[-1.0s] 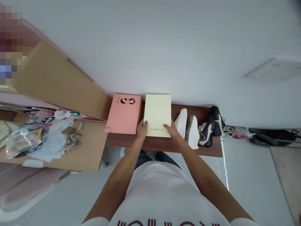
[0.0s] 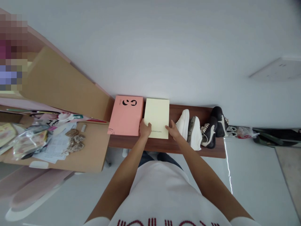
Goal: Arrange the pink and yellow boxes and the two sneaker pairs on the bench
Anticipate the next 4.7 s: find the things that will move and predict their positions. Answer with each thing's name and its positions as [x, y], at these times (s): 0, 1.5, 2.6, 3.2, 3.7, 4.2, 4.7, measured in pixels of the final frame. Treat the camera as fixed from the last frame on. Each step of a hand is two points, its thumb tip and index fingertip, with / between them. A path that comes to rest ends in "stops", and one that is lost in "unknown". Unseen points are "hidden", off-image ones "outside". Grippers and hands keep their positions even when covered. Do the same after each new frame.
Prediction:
white sneaker: [183, 124] [184, 125] [177, 117] stops
white sneaker: [195, 133] [195, 132] [190, 119] stops
black sneaker with white stripe: [209, 134] [209, 134] [209, 134] [209, 134] [209, 134] [208, 132] [208, 123]
left hand: [150, 123]/[144, 119] [182, 141]/[181, 137] [179, 132]/[179, 130] [180, 132]/[178, 129] [200, 139]/[200, 137] [208, 149]/[204, 143] [213, 139]/[210, 138]
right hand: [165, 125]/[170, 120] [193, 147]/[194, 144] [190, 132]/[190, 131] [188, 132]/[188, 130] [209, 129]/[208, 126] unknown

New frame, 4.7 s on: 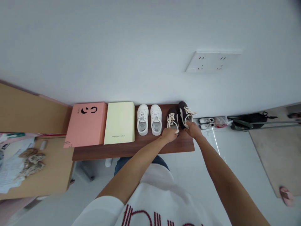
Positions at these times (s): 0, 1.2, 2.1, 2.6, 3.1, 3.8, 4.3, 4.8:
pink shoe box: [87, 124] [87, 124] [87, 124] [87, 124] [85, 126] [78, 129] [75, 129] [75, 129]
left hand: [177, 136]/[175, 135] [174, 128]/[175, 128] [149, 142]/[152, 142] [64, 153]/[71, 156] [59, 135]/[74, 135] [69, 146]/[65, 140] [107, 137]/[108, 132] [107, 145]/[110, 135]
right hand: [185, 130]/[185, 126] [182, 131]/[182, 128] [162, 140]/[161, 138] [113, 159]/[114, 155] [90, 137]/[101, 135] [78, 141]/[99, 133] [129, 137]/[131, 138] [112, 146]/[125, 137]

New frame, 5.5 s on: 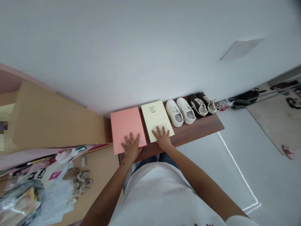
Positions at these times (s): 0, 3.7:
left hand: [141, 148]/[138, 135] [123, 139]/[120, 134]

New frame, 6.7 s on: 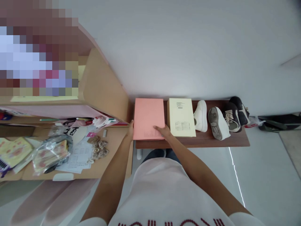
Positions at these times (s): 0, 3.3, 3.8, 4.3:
left hand: [132, 120]/[141, 123] [133, 120]/[132, 117] [136, 122]/[135, 118] [138, 122]/[136, 118]
right hand: [154, 127]/[158, 123] [158, 122]/[159, 117] [159, 120]/[160, 117] [158, 121]/[166, 115]

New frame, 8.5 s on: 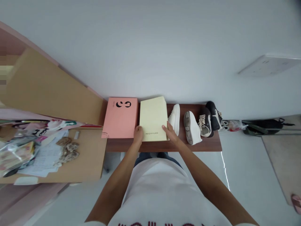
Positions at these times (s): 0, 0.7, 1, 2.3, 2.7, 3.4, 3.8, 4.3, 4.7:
white sneaker: [174, 119] [174, 119] [174, 119] hidden [175, 119] [172, 113] [171, 114] [170, 116] [170, 116]
white sneaker: [192, 127] [192, 127] [192, 127] [192, 128] [190, 123] [187, 114] [186, 114] [189, 114] [189, 114]
left hand: [140, 126]/[143, 126] [142, 127]/[142, 122] [144, 127]/[140, 121] unknown

